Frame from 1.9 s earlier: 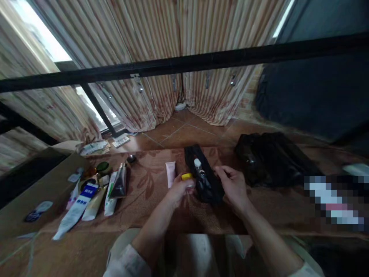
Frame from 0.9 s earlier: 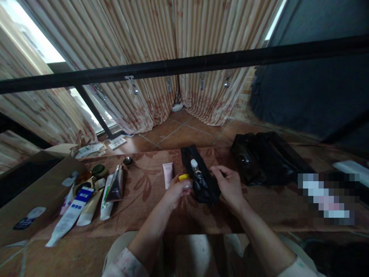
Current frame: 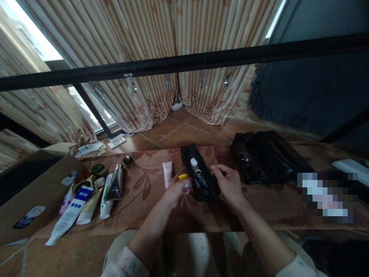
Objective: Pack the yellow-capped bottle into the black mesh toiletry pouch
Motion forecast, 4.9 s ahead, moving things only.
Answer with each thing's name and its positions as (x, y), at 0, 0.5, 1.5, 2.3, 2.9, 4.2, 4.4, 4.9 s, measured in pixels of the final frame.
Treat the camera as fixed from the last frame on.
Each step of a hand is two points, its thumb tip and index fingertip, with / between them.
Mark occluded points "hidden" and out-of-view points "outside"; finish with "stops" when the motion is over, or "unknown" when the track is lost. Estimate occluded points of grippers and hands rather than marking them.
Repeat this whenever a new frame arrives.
yellow-capped bottle: (185, 181) (185, 181) (200, 174) (200, 183) (200, 188) stops
left hand: (193, 179)/(188, 177) (193, 179)/(188, 177) (211, 182)/(208, 169) (202, 196)/(202, 187) (197, 166)/(194, 159) (200, 175)/(196, 174) (196, 170)/(191, 169) (207, 192)/(202, 186)

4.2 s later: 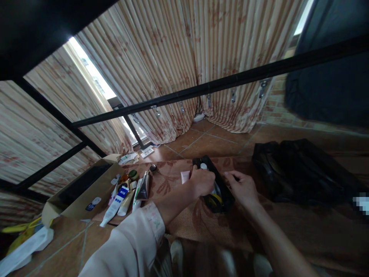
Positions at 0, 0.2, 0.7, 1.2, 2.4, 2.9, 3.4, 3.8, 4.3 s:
left hand: (214, 185)/(210, 184) (210, 180)/(206, 178) (219, 201)/(215, 196) (219, 208)/(219, 198) (188, 188)/(184, 184) (191, 174)/(190, 178) stops

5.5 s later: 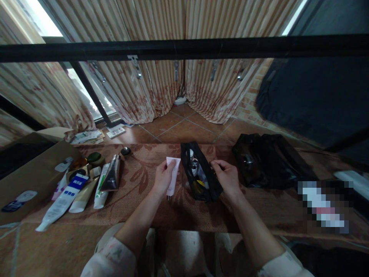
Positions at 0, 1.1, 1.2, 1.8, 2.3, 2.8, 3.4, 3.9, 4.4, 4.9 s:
left hand: (176, 161)/(177, 165) (172, 159)/(171, 171) (171, 159)/(170, 170) (168, 159)/(169, 170) (167, 160)/(170, 170) (167, 164)/(172, 170) (167, 164)/(170, 173) (167, 164)/(171, 171) (182, 167)/(175, 163) (181, 164)/(174, 166)

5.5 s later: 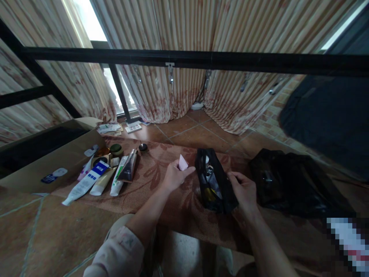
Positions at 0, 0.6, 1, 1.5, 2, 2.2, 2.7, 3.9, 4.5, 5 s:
left hand: (194, 169)/(188, 167) (192, 164)/(190, 170) (177, 155)/(191, 166) (182, 156)/(192, 170) (179, 156)/(194, 166) (179, 155)/(194, 165) (191, 163)/(191, 166) (187, 158)/(189, 167) (190, 161)/(189, 165) (191, 161)/(190, 167)

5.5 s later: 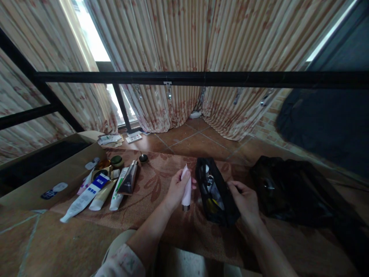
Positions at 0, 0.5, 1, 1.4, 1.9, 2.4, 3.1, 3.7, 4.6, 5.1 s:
pink tube with silver cap: (186, 187) (188, 185) (188, 186) (189, 182) (188, 178) (187, 177) (187, 180) stops
left hand: (191, 172)/(191, 174) (193, 174)/(192, 172) (195, 175)/(193, 175) (197, 177)/(193, 174) (196, 186)/(191, 182) (193, 187)/(191, 181) (193, 183)/(189, 184) (193, 179)/(188, 184) stops

